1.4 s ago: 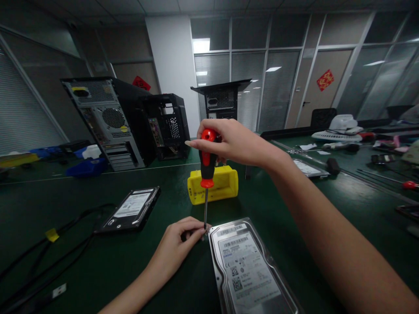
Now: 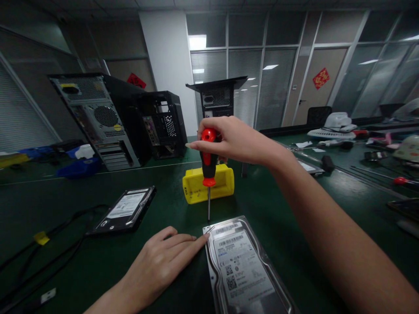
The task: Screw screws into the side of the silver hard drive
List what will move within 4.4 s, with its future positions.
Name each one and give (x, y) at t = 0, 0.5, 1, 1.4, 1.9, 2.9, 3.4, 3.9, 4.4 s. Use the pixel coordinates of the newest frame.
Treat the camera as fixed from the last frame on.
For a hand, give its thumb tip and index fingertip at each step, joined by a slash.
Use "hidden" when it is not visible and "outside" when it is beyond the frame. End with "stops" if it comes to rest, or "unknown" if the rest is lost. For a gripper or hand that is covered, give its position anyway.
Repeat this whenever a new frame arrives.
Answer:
left hand: (190, 250)/(212, 236) (194, 248)/(209, 222) (200, 220)/(193, 203) (202, 223)/(195, 205) (199, 224)/(193, 204) (197, 234)/(201, 207) (197, 234)/(201, 207) (196, 232)/(193, 201) (196, 230)/(195, 198)
right hand: (190, 146)/(202, 145) (190, 147)/(202, 147) (194, 138)/(203, 139) (193, 142)/(202, 141) (190, 146)/(202, 145) (189, 148)/(199, 146) (189, 149)/(199, 146) (187, 144)/(198, 143) (185, 148)/(195, 145)

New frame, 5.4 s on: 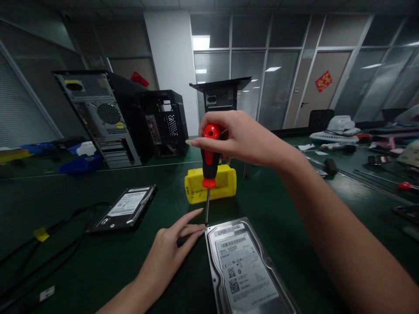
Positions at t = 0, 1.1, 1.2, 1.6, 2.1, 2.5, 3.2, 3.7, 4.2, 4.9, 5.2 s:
red and black screwdriver: (210, 167) (203, 171) (204, 171) (204, 171) (201, 173) (199, 174) (194, 173) stops
left hand: (200, 233)/(204, 210) (204, 232)/(210, 223) (205, 232)/(211, 225) (203, 233)/(211, 221) (202, 235)/(210, 220) (202, 235)/(210, 219) stops
right hand: (191, 145)/(202, 144) (183, 152)/(193, 145) (183, 152)/(192, 145) (182, 153)/(193, 146) (181, 155)/(187, 150) (181, 160)/(177, 145) (179, 164)/(171, 145) (178, 164)/(170, 144) stops

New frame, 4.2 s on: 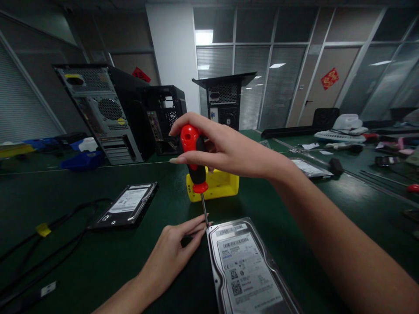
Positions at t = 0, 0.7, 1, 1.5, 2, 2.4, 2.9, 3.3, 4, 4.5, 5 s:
left hand: (204, 231)/(211, 215) (205, 232)/(210, 215) (205, 233)/(211, 215) (204, 232)/(211, 216) (205, 231)/(212, 216) (203, 227)/(211, 220) (206, 230)/(211, 221) (206, 231)/(212, 226) (197, 244)/(207, 241) (201, 244)/(207, 246) (198, 230)/(204, 232)
right hand: (180, 161)/(172, 138) (179, 163)/(169, 138) (179, 163)/(170, 137) (175, 166)/(177, 138) (182, 150)/(179, 144) (174, 164)/(182, 143) (175, 159)/(180, 143) (177, 155)/(182, 142) (180, 157)/(184, 141) stops

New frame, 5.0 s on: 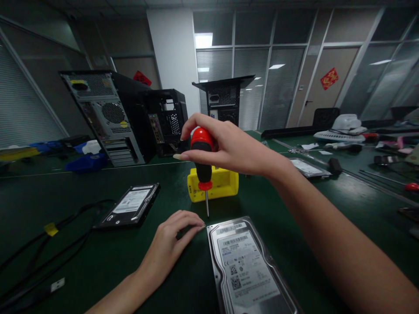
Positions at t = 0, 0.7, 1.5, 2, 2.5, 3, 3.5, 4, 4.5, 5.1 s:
left hand: (199, 228)/(205, 229) (200, 233)/(211, 229) (201, 231)/(210, 230) (202, 232)/(211, 229) (201, 231)/(210, 230) (199, 232)/(211, 227) (201, 230)/(210, 228) (201, 230)/(211, 228) (201, 233)/(211, 228) (212, 233)/(219, 224)

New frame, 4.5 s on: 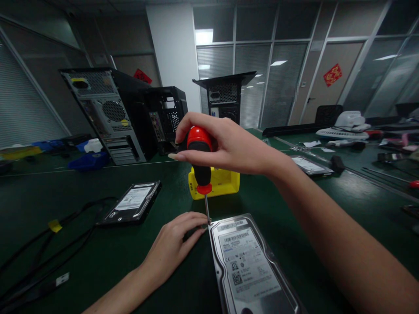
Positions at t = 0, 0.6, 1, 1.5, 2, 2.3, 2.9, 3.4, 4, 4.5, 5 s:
left hand: (202, 230)/(212, 225) (213, 230)/(220, 222) (210, 227)/(218, 222) (208, 226)/(215, 221) (207, 231)/(216, 223) (207, 230)/(216, 224) (207, 230)/(213, 223) (207, 230)/(214, 223) (206, 231)/(212, 225) (198, 232)/(209, 219) (194, 229)/(203, 215)

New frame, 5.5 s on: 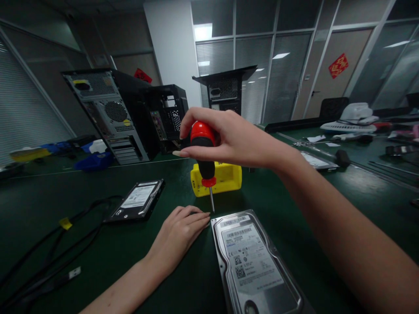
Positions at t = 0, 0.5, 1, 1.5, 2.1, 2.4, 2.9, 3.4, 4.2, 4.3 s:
left hand: (205, 225)/(213, 220) (204, 220)/(210, 217) (211, 219)/(217, 218) stops

